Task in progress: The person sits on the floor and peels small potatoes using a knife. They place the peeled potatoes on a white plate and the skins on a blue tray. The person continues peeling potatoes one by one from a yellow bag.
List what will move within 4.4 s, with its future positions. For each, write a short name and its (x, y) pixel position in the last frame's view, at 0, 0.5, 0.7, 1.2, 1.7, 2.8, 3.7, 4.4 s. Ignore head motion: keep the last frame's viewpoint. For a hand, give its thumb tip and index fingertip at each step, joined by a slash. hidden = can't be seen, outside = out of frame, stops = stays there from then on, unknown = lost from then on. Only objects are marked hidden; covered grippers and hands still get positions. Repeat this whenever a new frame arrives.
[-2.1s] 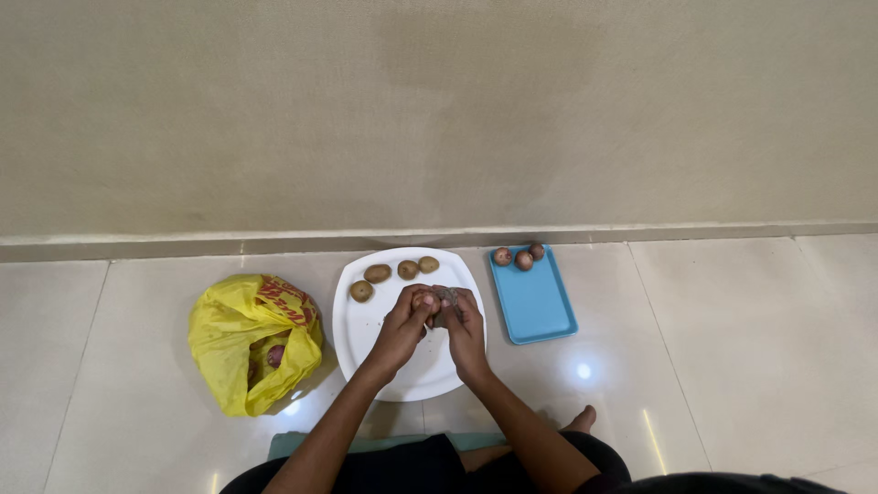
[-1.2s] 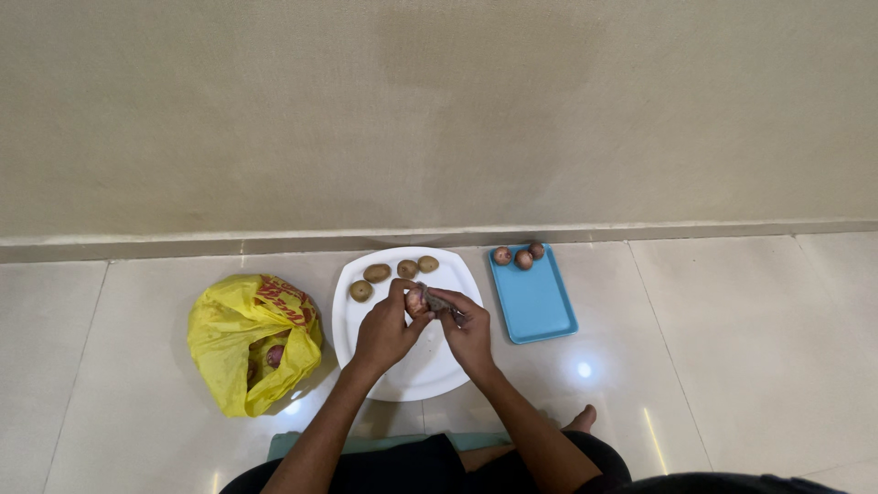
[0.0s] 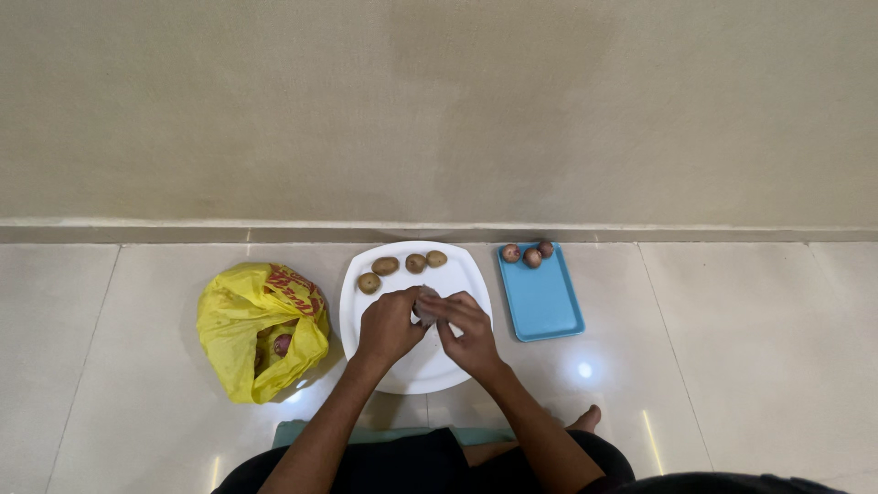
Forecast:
small gray cloth: (428, 303) (442, 298) (440, 296) (441, 301) (450, 293) (442, 294) (437, 298) (426, 301)
left hand: (432, 316)/(428, 298) (439, 318)/(426, 304) (435, 298)/(428, 283) (433, 288)/(425, 286) (433, 288)/(431, 290) (439, 298)/(426, 276) (436, 299)/(422, 276) (428, 315)/(423, 300)
right hand: (439, 319)/(421, 302) (445, 305)/(434, 284) (442, 309)/(436, 285) (445, 308)/(439, 287) (449, 299)/(444, 279) (449, 300)/(442, 288) (439, 306)/(431, 291) (437, 313)/(426, 298)

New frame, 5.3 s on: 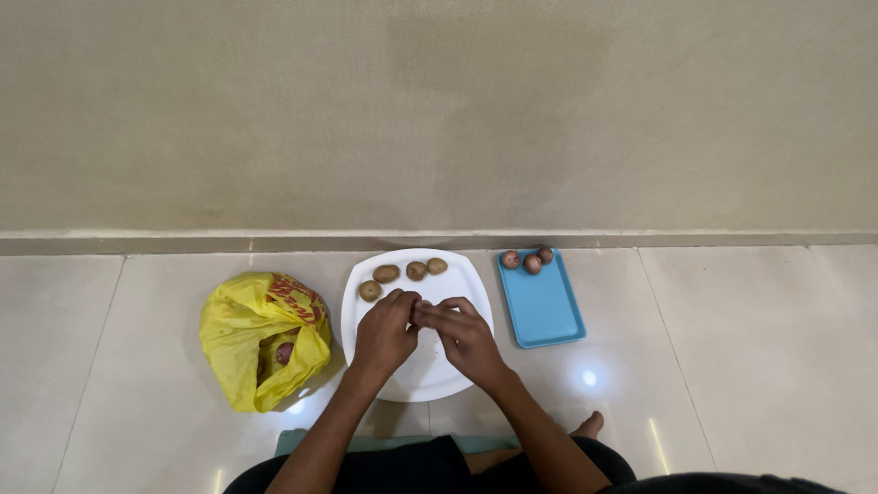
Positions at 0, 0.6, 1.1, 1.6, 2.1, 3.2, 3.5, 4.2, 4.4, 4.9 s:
small gray cloth: (427, 310) (439, 309) stops
left hand: (417, 320)/(419, 302) (434, 325)/(425, 304) (434, 308)/(434, 289) (433, 300)/(427, 290) (436, 302)/(425, 289) (439, 307)/(435, 285) (442, 315)/(421, 295) (434, 305)/(428, 290) (442, 316)/(426, 298) (446, 308)/(430, 296)
right hand: (438, 324)/(418, 315) (442, 311)/(431, 292) (447, 304)/(441, 288) (443, 312)/(435, 294) stops

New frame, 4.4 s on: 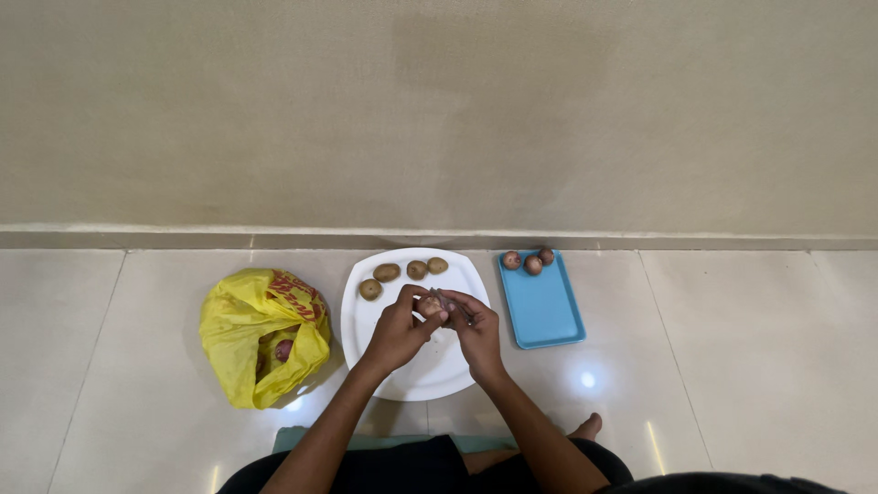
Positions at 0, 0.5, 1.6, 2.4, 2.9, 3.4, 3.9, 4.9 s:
left hand: (442, 316)/(427, 297) (446, 308)/(431, 296) (443, 316)/(433, 291) (447, 320)/(428, 299) (444, 311)/(426, 285) (447, 313)/(428, 272) (437, 311)/(429, 279) (425, 289)/(425, 306)

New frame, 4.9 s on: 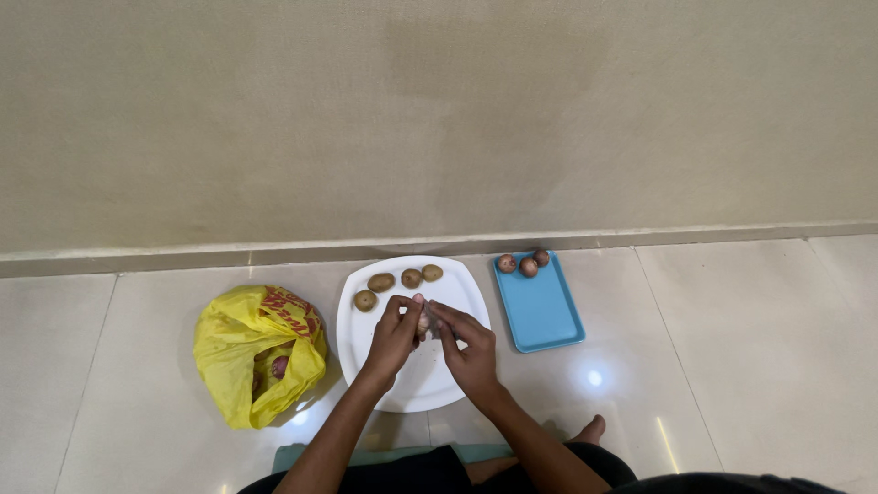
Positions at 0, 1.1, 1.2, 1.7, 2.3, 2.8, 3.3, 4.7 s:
small pinkish onion: (421, 322) (420, 310) (424, 311) (423, 311) (419, 300) (423, 299) (429, 315) (423, 315)
left hand: (417, 299)/(419, 315) (427, 310)/(428, 310) (426, 308)/(427, 308) (435, 316)/(419, 294) (424, 310)/(414, 287) (429, 313)/(423, 287) (432, 329)/(424, 294) (426, 334)/(416, 286)

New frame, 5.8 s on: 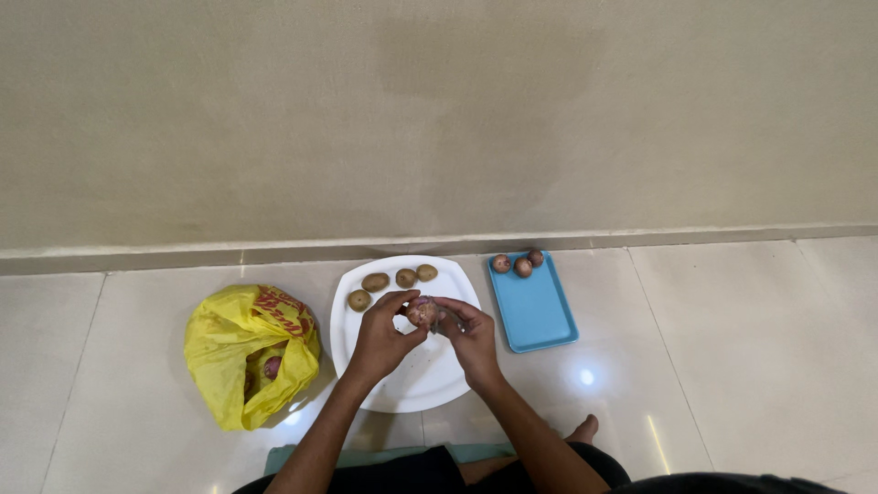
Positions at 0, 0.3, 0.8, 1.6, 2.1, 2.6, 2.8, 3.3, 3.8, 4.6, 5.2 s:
small gray cloth: (439, 314) (440, 312) (433, 313) (432, 319) (431, 318) (427, 314) (435, 317) (423, 314) (429, 316) (436, 315) (419, 321)
left hand: (427, 329)/(417, 291) (434, 328)/(420, 296) (421, 304)/(427, 296) (402, 298)/(419, 304) (410, 300)/(416, 324) (401, 297)/(421, 329) (412, 302)/(424, 320) (404, 298)/(422, 315) (405, 301)/(422, 314) (424, 309)/(420, 291) (426, 333)/(412, 297)
right hand: (440, 314)/(433, 300) (442, 310)/(434, 298) (442, 316)/(436, 303) (434, 319)/(432, 302) (430, 320)/(425, 302) (431, 327)/(425, 308) (432, 321)/(426, 304) (430, 326)/(422, 309) (432, 318)/(426, 301) (440, 317)/(435, 301) (438, 331)/(421, 315)

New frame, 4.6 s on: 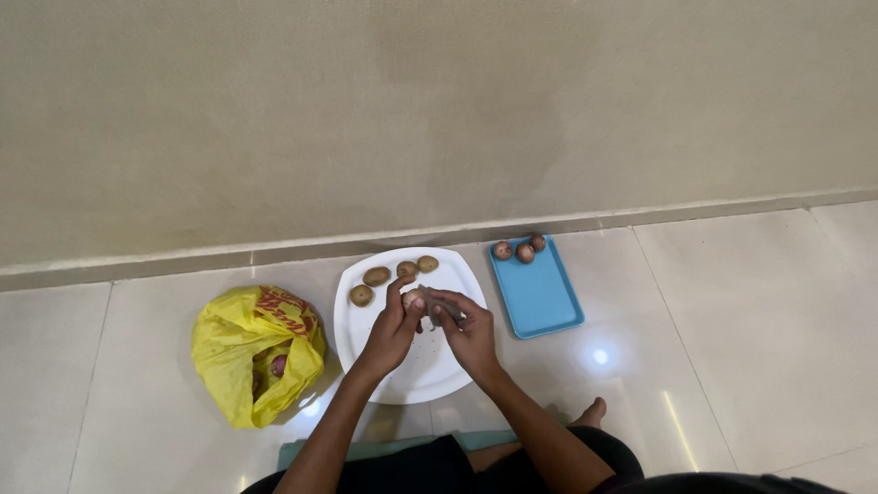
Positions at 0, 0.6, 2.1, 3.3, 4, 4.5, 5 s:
small gray cloth: (434, 306) (416, 313) (432, 307) (434, 305) (427, 314) (417, 317) (430, 304)
left hand: (420, 301)/(416, 282) (424, 325)/(408, 289) (409, 295)/(422, 300) (410, 295)/(424, 292) (396, 290)/(413, 308) (403, 293)/(415, 306) (408, 289)/(421, 310)
right hand: (437, 308)/(431, 292) (436, 322)/(417, 308) (435, 306)/(427, 292) (433, 307)/(427, 291) (426, 317)/(417, 299) (423, 328)/(409, 312) (433, 310)/(426, 290)

